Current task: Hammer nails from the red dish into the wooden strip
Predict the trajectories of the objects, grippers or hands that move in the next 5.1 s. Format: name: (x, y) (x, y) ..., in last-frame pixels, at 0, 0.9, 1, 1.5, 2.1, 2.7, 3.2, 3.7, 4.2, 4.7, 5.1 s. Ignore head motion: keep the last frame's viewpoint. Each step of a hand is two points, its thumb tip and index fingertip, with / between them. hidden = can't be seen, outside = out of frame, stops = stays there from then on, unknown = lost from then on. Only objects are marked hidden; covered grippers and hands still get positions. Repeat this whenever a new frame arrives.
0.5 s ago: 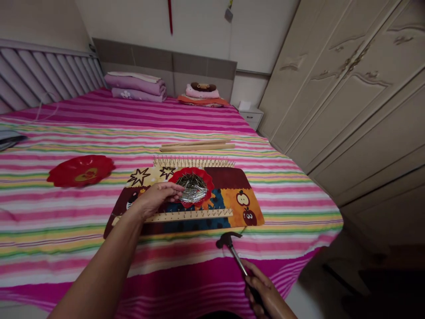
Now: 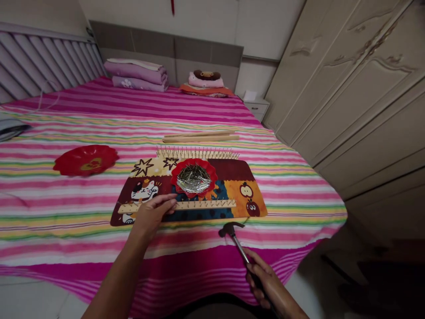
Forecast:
claw hammer: (241, 251) (242, 253) (242, 252) (214, 226) (212, 225) (238, 252) (239, 251) (239, 252) (239, 253) (240, 253) (223, 238)
small steel nail: (176, 199) (180, 204) (181, 204) (182, 206) (183, 205) hidden hidden hidden hidden hidden hidden
left hand: (177, 200)/(175, 196) (180, 204)/(180, 206) (180, 205)/(180, 206) (181, 208)/(184, 208) (181, 209)/(184, 209) (182, 186)/(181, 188) (177, 187)/(174, 189) (168, 206)/(166, 204) (174, 205)/(171, 204) (174, 206)/(173, 205) (173, 208)/(175, 207)
right hand: (246, 260)/(242, 247) (247, 261)/(242, 248) (246, 262)/(242, 249) (223, 244)/(216, 223) (220, 244)/(213, 225) (246, 264)/(240, 251) (247, 263)/(240, 250) (246, 263)/(241, 250) (246, 263)/(240, 250) (246, 264)/(241, 250) (229, 255)/(226, 236)

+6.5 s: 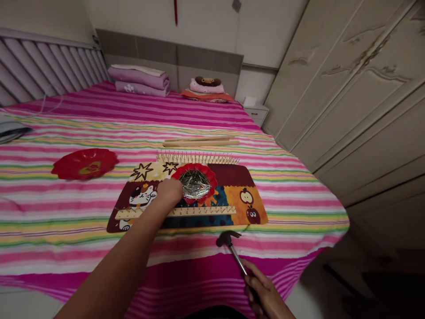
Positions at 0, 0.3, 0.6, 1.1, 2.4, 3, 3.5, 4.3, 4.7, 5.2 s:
claw hammer: (237, 259) (238, 259) (237, 258) (237, 261) (228, 263) (181, 229) (232, 262) (237, 263) stops
small steel nail: hidden hidden (175, 189) (164, 228) (167, 212) (166, 213) hidden hidden hidden hidden
small steel nail: hidden hidden hidden hidden hidden hidden hidden (176, 189) (152, 215) (157, 212)
left hand: (179, 191)/(179, 192) (179, 192)/(177, 192) (177, 191)/(173, 195) (161, 229)/(162, 225) (167, 214)/(167, 213) (166, 217)/(168, 214) (163, 214)/(163, 209) (174, 193)/(176, 193) (150, 220)/(151, 213) (157, 212)/(156, 208)
right hand: (245, 272)/(240, 259) (245, 272)/(240, 259) (244, 272)/(240, 259) (244, 274)/(240, 259) (234, 280)/(228, 261) (191, 243)/(183, 229) (241, 276)/(232, 262) (245, 273)/(238, 261) stops

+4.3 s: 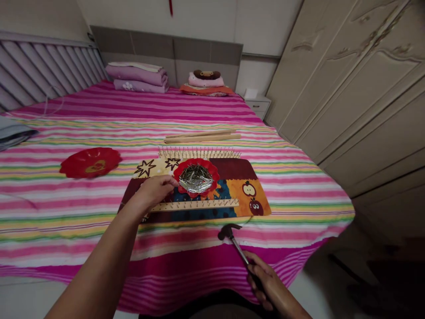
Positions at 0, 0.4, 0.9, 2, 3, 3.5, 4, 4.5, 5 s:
claw hammer: (240, 253) (240, 252) (240, 253) (239, 254) (193, 221) (214, 236) (231, 247) (244, 256) (244, 254)
wooden strip partly studded with nails: (182, 206) (182, 206) (182, 206) (182, 206) (182, 206) (178, 207) (217, 203) stops
small steel nail: (178, 183) (157, 209) (161, 206) (165, 207) (165, 208) hidden hidden hidden hidden
left hand: (177, 188)/(178, 188) (155, 214)/(155, 207) (161, 206)/(160, 203) (164, 208)/(163, 207) (164, 211)/(166, 209) (127, 216)/(126, 214) (166, 217)/(167, 210) (190, 187)/(192, 188) (188, 187)/(188, 189)
right hand: (248, 262)/(242, 251) (247, 262)/(242, 250) (247, 262)/(242, 250) (245, 266)/(241, 254) (200, 237)/(193, 222) unknown

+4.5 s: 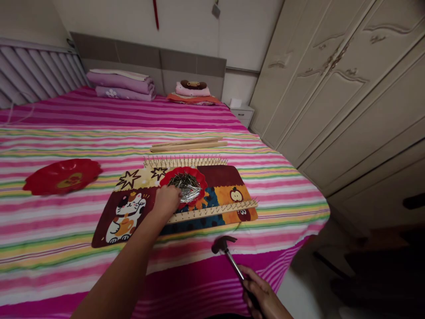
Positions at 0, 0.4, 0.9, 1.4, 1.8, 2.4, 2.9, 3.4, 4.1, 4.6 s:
claw hammer: (234, 265) (234, 263) (234, 265) (235, 267) (236, 267) (237, 267) (237, 268) (238, 269) (237, 269) (214, 234)
small steel nail: hidden (177, 191) (167, 191) hidden hidden hidden hidden (188, 211) stops
left hand: (177, 197)/(180, 198) (175, 197)/(175, 200) (168, 194)/(165, 199) (177, 221)/(176, 225) (179, 222)/(178, 226) (183, 222)/(181, 229) (185, 218)/(181, 222) (188, 214)/(189, 216) (188, 214)/(189, 217) (189, 217)/(192, 219)
right hand: (243, 276)/(235, 265) (244, 277)/(235, 264) (244, 276)/(236, 263) (243, 277)/(236, 264) (243, 278)/(236, 263) (244, 278)/(235, 265) (244, 278)/(236, 263) (243, 279)/(236, 264) (243, 279)/(235, 265) (223, 254)/(215, 235)

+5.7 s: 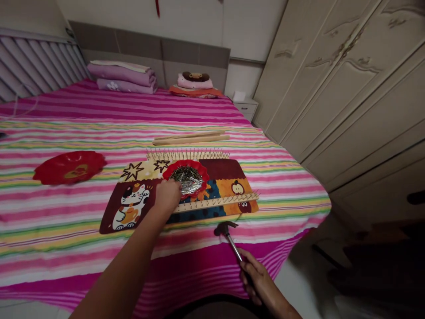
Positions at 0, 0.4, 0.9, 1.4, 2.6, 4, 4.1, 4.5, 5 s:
claw hammer: (236, 251) (235, 250) (235, 250) (236, 250) (208, 216) (231, 249) stops
small steel nail: hidden hidden hidden hidden hidden hidden (182, 184) (170, 206) (175, 207)
left hand: (178, 190)/(180, 191) (178, 187)/(179, 190) (175, 208)/(177, 204) (182, 208)/(180, 204) (185, 207)/(187, 210) (180, 188)/(181, 192) (180, 188)/(181, 191) (173, 206)/(168, 207) (176, 208)/(175, 209)
right hand: (240, 259)/(236, 249) (240, 258)/(235, 247) (240, 258)/(235, 248) (240, 259)/(236, 247) (216, 233)/(208, 217) (237, 257)/(232, 247) stops

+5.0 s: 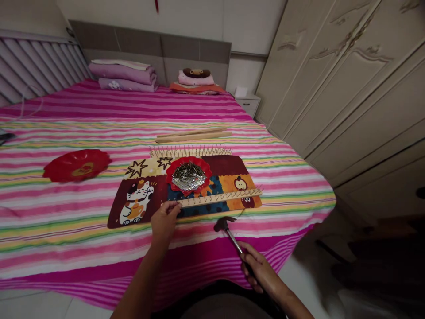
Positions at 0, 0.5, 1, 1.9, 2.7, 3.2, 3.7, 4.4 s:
claw hammer: (236, 244) (226, 237) (201, 221) (235, 243) (234, 243) (235, 243) (235, 243) (195, 216)
left hand: (180, 204)/(179, 205) (181, 206)/(182, 207) (181, 207)/(183, 208) (187, 186)/(188, 188) (172, 203)/(171, 200) (174, 204)/(171, 204) (176, 204)/(173, 204) (175, 209)/(176, 206)
right hand: (241, 252)/(235, 242) (233, 250)/(227, 237) (210, 232)/(202, 219) (241, 250)/(235, 242) (240, 251)/(235, 241) (240, 251)/(235, 242) (240, 252)/(235, 243) (203, 232)/(194, 216)

